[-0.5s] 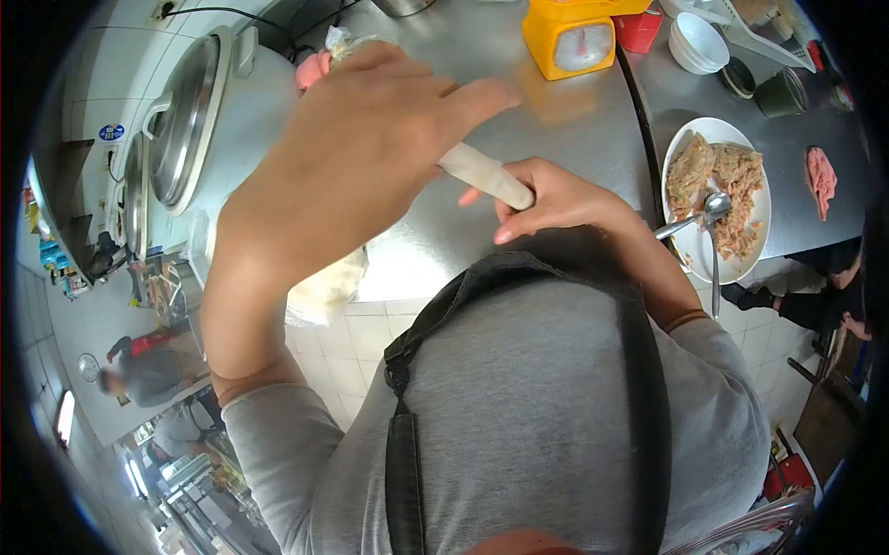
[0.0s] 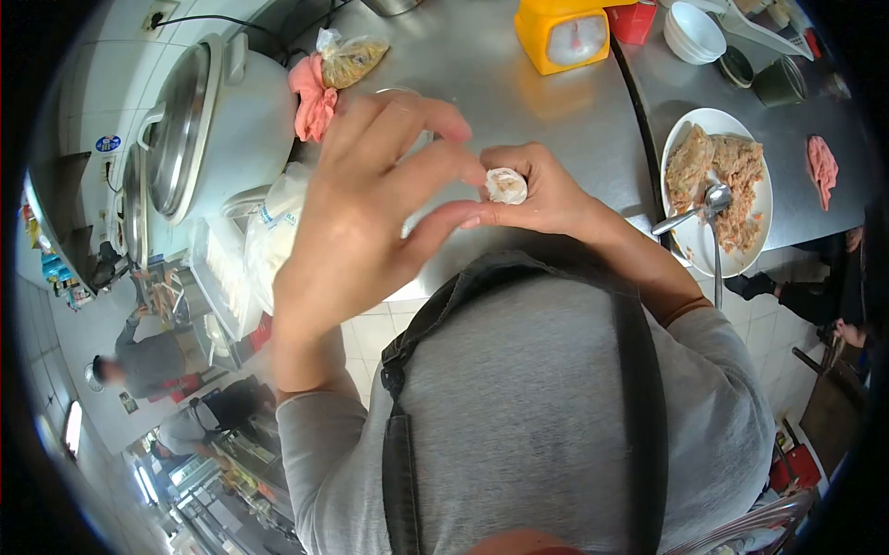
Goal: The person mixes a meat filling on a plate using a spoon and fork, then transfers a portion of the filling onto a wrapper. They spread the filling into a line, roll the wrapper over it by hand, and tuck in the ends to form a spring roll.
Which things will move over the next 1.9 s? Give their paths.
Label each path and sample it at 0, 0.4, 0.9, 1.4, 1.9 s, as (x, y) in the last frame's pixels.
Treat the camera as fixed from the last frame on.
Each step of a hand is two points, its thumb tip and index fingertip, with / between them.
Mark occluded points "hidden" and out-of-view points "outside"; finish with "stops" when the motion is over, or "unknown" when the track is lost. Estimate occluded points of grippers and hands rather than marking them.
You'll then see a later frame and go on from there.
white spring roll: (506, 186) (503, 184) (501, 178) (487, 190) (495, 192)
left hand: (459, 209)/(470, 169) (484, 199)/(484, 182) (474, 216)/(500, 191) (479, 197)/(467, 180) (465, 205)/(476, 188)
right hand: (465, 227)/(471, 194) (455, 208)/(471, 183) (458, 200)/(480, 186) (448, 209)/(461, 190) (450, 212)/(454, 196)

